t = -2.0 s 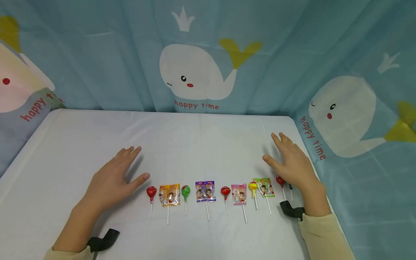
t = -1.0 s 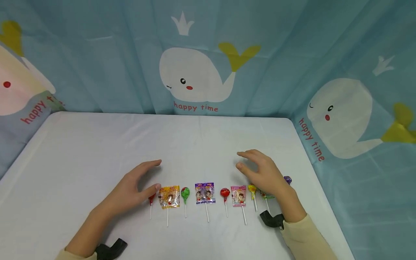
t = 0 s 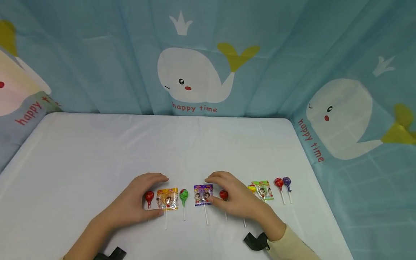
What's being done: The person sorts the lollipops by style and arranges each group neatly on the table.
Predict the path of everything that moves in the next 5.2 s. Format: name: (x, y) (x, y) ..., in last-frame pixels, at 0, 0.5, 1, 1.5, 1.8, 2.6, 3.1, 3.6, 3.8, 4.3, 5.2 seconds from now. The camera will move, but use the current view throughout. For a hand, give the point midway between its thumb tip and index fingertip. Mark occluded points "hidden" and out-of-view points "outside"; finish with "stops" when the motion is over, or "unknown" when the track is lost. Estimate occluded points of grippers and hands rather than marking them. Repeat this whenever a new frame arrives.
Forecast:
flat lollipop in orange wrapper: (168, 200) (168, 200) (168, 199) (168, 199) (167, 199) (166, 192) (164, 182) (165, 169) (164, 165) (165, 159) (167, 158)
left hand: (160, 198) (163, 204) (163, 206) (163, 205) (163, 205) (160, 198) (158, 187) (160, 173) (159, 169) (160, 163) (159, 170)
right hand: (203, 192) (200, 199) stops

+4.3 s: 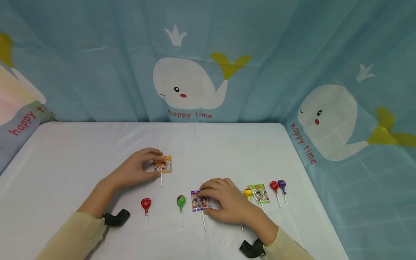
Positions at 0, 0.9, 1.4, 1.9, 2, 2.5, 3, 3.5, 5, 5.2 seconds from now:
flat lollipop in purple wrapper: (201, 201) (201, 201) (201, 201) (201, 201) (201, 201) (201, 201) (201, 200) (200, 201) (200, 195) (198, 194)
left hand: (157, 169) (156, 176) stops
right hand: (196, 205) (196, 205) (196, 205) (196, 204) (196, 204) (195, 205) (194, 204) (194, 204) (194, 200) (192, 197)

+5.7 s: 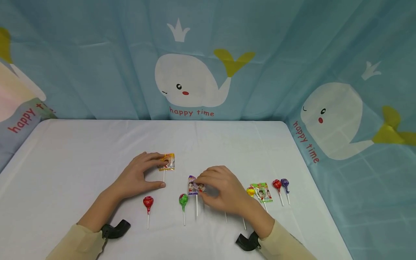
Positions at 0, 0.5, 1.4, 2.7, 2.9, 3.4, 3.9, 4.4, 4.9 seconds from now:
flat lollipop in purple wrapper: (197, 186) (193, 182) (179, 172) (173, 162) stops
right hand: (193, 190) (188, 185) (175, 175) (168, 163) (168, 163) (170, 164) stops

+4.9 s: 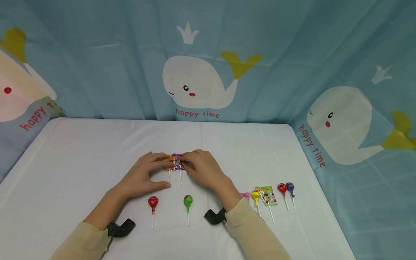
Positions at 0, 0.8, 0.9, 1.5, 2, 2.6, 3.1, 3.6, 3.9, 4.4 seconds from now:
right hand: (176, 164) (179, 163) (179, 163) (176, 170) (178, 176) (185, 185) (191, 185) (200, 187) (204, 188) (211, 190)

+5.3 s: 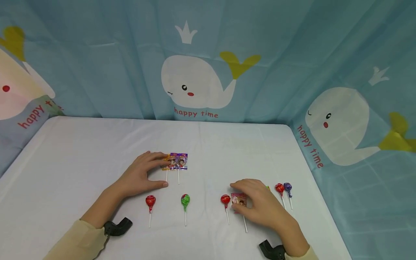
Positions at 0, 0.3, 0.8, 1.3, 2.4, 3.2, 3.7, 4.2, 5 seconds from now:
flat lollipop in pink wrapper: (240, 202) (240, 202) (240, 202) (241, 201) (241, 198) (241, 194) (239, 190) (234, 183) (226, 171)
right hand: (228, 198) (232, 200) (234, 204) (234, 204) (234, 200) (235, 197) (234, 193) (230, 186) (221, 174)

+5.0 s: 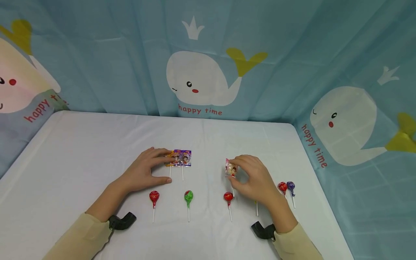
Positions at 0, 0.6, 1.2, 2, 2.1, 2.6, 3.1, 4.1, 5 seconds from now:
flat lollipop in pink wrapper: (232, 169) (225, 163) (214, 159) (202, 155) (201, 155) (196, 153) (190, 158) stops
right hand: (225, 172) (218, 166) (207, 161) (194, 156) (193, 156) (187, 154) (183, 159) stops

